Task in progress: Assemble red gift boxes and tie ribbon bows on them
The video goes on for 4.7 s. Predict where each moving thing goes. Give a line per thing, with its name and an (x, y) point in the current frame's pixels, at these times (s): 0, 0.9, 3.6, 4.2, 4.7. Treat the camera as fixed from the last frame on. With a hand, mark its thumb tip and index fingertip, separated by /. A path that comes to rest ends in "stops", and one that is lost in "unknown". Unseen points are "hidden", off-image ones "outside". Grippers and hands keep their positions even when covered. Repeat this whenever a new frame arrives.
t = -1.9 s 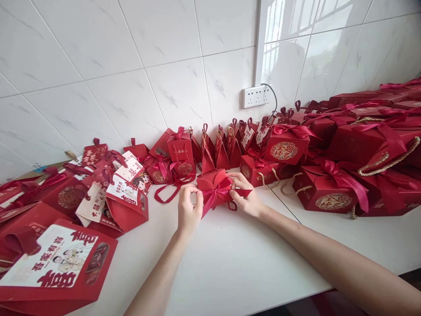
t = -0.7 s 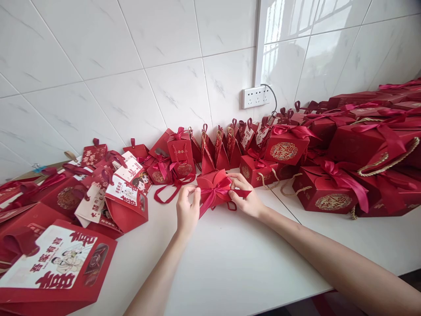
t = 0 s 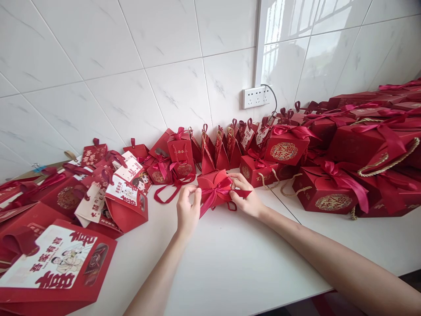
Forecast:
left hand: (198, 189)/(199, 193) (198, 189)/(198, 192) (193, 182)/(196, 184) (210, 193)/(193, 179) (201, 190)/(199, 194)
right hand: (230, 192)/(235, 195) (232, 193)/(235, 195) (232, 183)/(228, 184) (223, 192)/(230, 195) (227, 185)/(231, 192)

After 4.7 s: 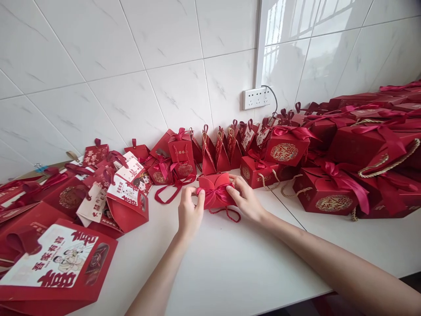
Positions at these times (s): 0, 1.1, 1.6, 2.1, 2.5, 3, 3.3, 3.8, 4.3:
left hand: (201, 190)/(200, 195) (200, 190)/(200, 194) (216, 201)/(217, 201) (216, 209)/(218, 209) (216, 209)/(219, 208) (215, 209)/(218, 209) (217, 213)/(220, 213) stops
right hand: (227, 186)/(231, 193) (228, 186)/(232, 194) (225, 190)/(231, 198) (229, 198)/(234, 206) (229, 198)/(233, 206) (230, 199)/(234, 206) (231, 201)/(235, 209) (233, 204)/(234, 212) (233, 203)/(235, 212)

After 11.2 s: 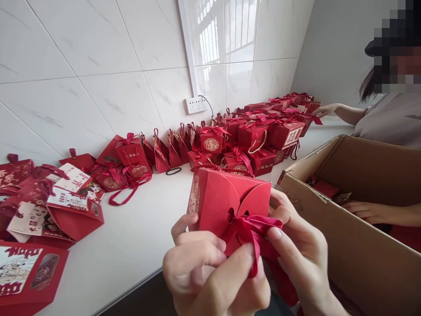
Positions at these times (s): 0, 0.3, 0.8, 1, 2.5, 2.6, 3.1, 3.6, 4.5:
red gift box with ribbon bow and gold emblem: (230, 211) (231, 211) (229, 214) (227, 213) (270, 185) (269, 185) (270, 190) (277, 203) (358, 202)
right hand: (268, 222)/(265, 240) (270, 225)/(269, 244) (270, 227)/(269, 246) (268, 225)/(269, 244) (275, 182)/(245, 183) (274, 182)/(244, 181) (278, 186)/(245, 185) (280, 230)/(302, 189) (385, 235)/(415, 191)

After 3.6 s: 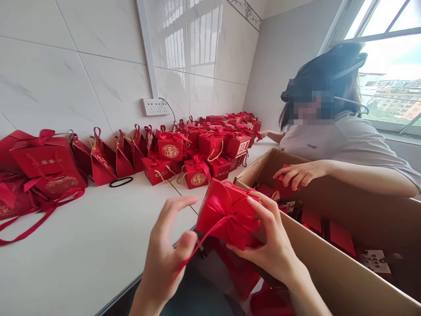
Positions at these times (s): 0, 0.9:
red gift box with ribbon bow and gold emblem: (228, 213) (283, 204)
left hand: (187, 223)/(194, 201) (208, 197)/(206, 201)
right hand: (231, 239)/(246, 198) (298, 229)/(310, 193)

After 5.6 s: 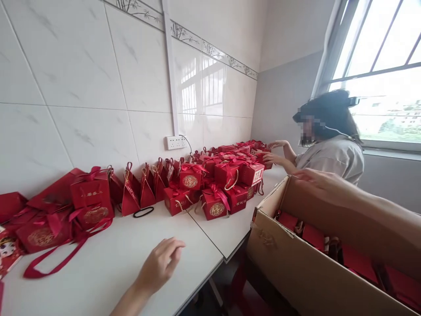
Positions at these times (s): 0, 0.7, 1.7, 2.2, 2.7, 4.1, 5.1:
red gift box with ribbon bow and gold emblem: (191, 177) (190, 175) (121, 253) (139, 241) (134, 227) (125, 290) (135, 259)
left hand: (184, 249)/(187, 253) (151, 234)/(156, 238) (88, 236)/(115, 233) (110, 231)/(117, 234) (124, 235)/(114, 227) (94, 175)/(110, 171) (125, 236)/(122, 237)
right hand: (284, 184)/(279, 179) (189, 180)/(196, 160) (138, 265)/(141, 217) unknown

